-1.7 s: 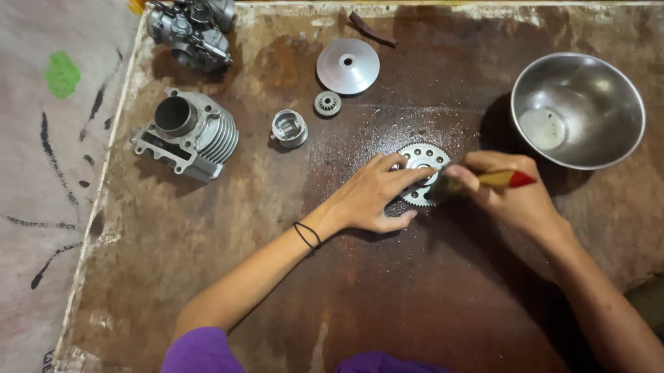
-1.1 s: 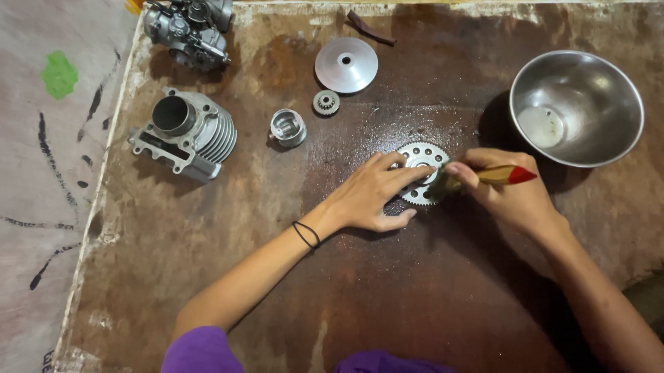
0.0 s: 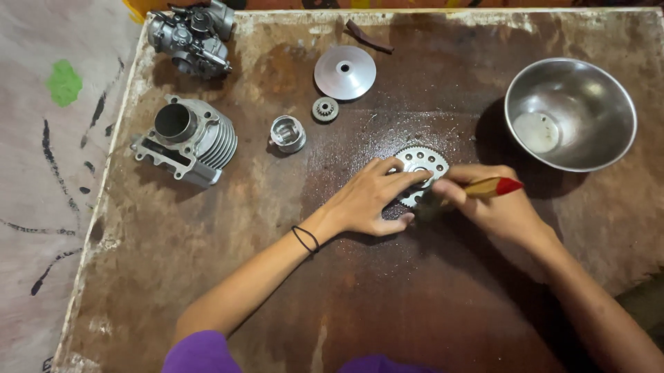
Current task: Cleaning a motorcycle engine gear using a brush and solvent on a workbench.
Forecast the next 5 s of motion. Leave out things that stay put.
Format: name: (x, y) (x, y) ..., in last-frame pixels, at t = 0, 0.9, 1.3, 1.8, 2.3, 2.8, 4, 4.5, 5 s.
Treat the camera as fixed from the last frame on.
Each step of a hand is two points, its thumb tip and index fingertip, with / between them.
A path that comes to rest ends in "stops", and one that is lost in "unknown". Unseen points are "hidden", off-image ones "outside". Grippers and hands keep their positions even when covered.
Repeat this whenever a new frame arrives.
right hand: (437, 186)/(442, 190) (441, 184)/(447, 182) (432, 198)/(434, 202) (439, 180)/(441, 175) (437, 180)/(444, 178) (432, 200)/(432, 201) (443, 173)/(448, 169) (436, 189)/(436, 196) (437, 179)/(443, 180)

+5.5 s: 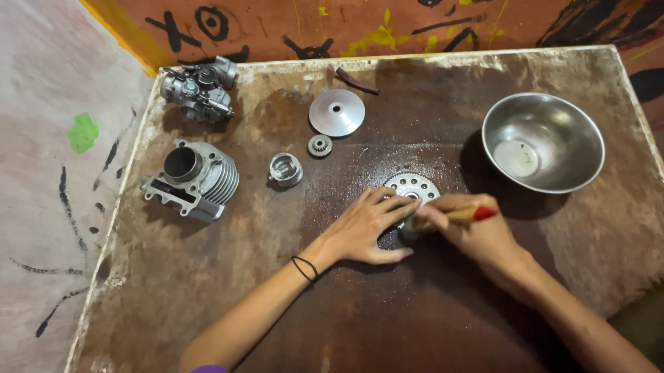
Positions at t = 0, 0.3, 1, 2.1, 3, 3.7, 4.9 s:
right hand: (424, 212)/(424, 210) (419, 219)/(420, 219) (430, 205)/(431, 200) (430, 205)/(434, 198) (428, 204)/(431, 198) (429, 207)/(429, 198) (422, 226)/(422, 215)

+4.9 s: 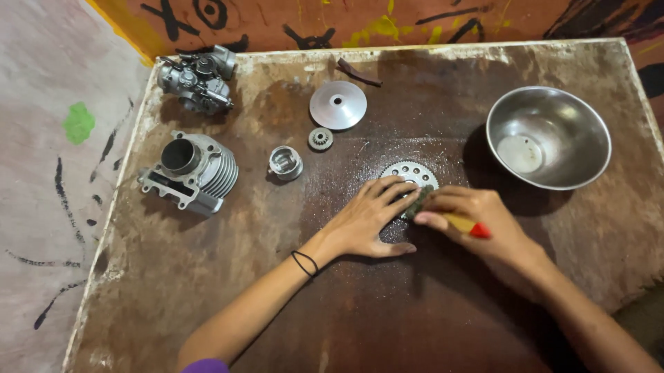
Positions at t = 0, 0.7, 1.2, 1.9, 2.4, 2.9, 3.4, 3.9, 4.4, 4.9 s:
large perforated steel gear: (409, 190) (408, 183) (408, 179) (401, 192) (402, 193) (403, 197) (400, 194) (411, 204) stops
wooden brush with red tip: (451, 219) (454, 220) (458, 209) (475, 194) (483, 190) (433, 176) (421, 164) (451, 184) (451, 193) (453, 207)
left hand: (413, 251)/(418, 190) (413, 253)/(425, 187) (412, 254)/(422, 186) (407, 229)/(411, 178) (414, 230)/(385, 160) (413, 229)/(381, 165) (417, 230)/(380, 161) (421, 227)/(404, 179) (421, 227)/(396, 176) (391, 193)/(398, 179)
right hand: (422, 221)/(423, 210) (421, 219)/(423, 222) (427, 203)/(429, 197) (446, 185)/(448, 185) (455, 179)/(451, 186) (409, 169)/(431, 170) (402, 160)/(423, 175) (422, 198)/(417, 192) (426, 202)/(463, 205) (455, 208)/(446, 187)

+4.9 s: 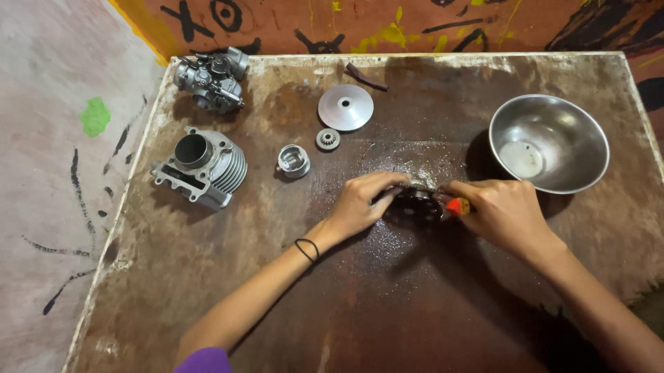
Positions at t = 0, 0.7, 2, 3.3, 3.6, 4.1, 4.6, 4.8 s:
wooden brush with red tip: (458, 208) (567, 140) (463, 195) (445, 202) (444, 203) (429, 210) (468, 201) (456, 216)
left hand: (398, 193)/(405, 180) (385, 207)/(398, 200) (420, 234)/(415, 155) (417, 236)/(413, 166) (417, 235)/(414, 167) (413, 235)/(420, 162) (419, 239)/(427, 167) (418, 238)/(425, 167)
right hand: (460, 210)/(451, 188) (545, 144)/(548, 111) (446, 200)/(437, 188) (432, 211)/(422, 189) (426, 211)/(421, 191) (422, 218)/(433, 210) (457, 212)/(449, 200) (453, 226)/(435, 213)

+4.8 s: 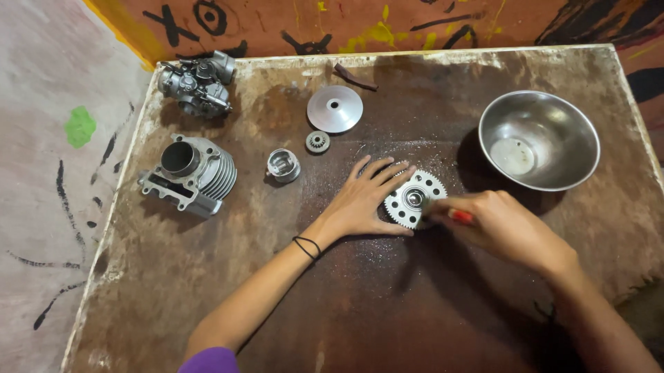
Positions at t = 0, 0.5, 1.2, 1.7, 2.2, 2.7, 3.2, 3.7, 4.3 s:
wooden brush with red tip: (446, 214) (436, 241) (443, 192) (431, 195) (423, 218) (423, 205) (435, 191) (425, 207) (430, 197)
left hand: (409, 237)/(415, 166) (408, 236)/(415, 166) (408, 236)/(413, 166) (406, 236)/(414, 166) (409, 238)/(412, 164) (409, 238)/(408, 162) (408, 235)/(414, 165) (410, 229)/(398, 158) (412, 230)/(396, 155)
right hand: (443, 225)/(425, 212) (432, 261)/(413, 251) (430, 208)/(428, 195) (426, 207)/(416, 188) (418, 222)/(401, 200) (422, 213)/(406, 193) (433, 201)/(418, 184) (422, 212)/(407, 191) (422, 206)/(410, 189)

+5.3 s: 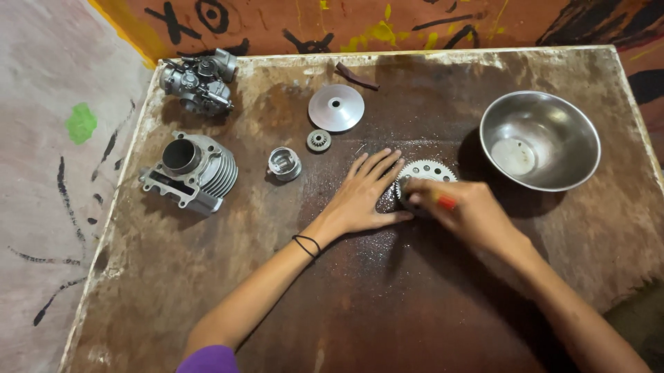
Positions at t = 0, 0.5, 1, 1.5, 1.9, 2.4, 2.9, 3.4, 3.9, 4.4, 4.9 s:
wooden brush with red tip: (432, 199) (438, 183) (444, 182) (427, 197) (424, 208) (440, 194) (453, 208) (454, 197) (459, 200) (462, 196) (470, 188)
right hand: (419, 200)/(410, 184) (429, 192)/(418, 176) (425, 189)/(419, 178) (420, 199)/(413, 183) (421, 207)/(406, 188) (423, 203)/(411, 190) (431, 207)/(417, 204) (434, 199)/(421, 187) (438, 203)/(425, 200) (439, 202)/(427, 195) (447, 199)/(435, 194)

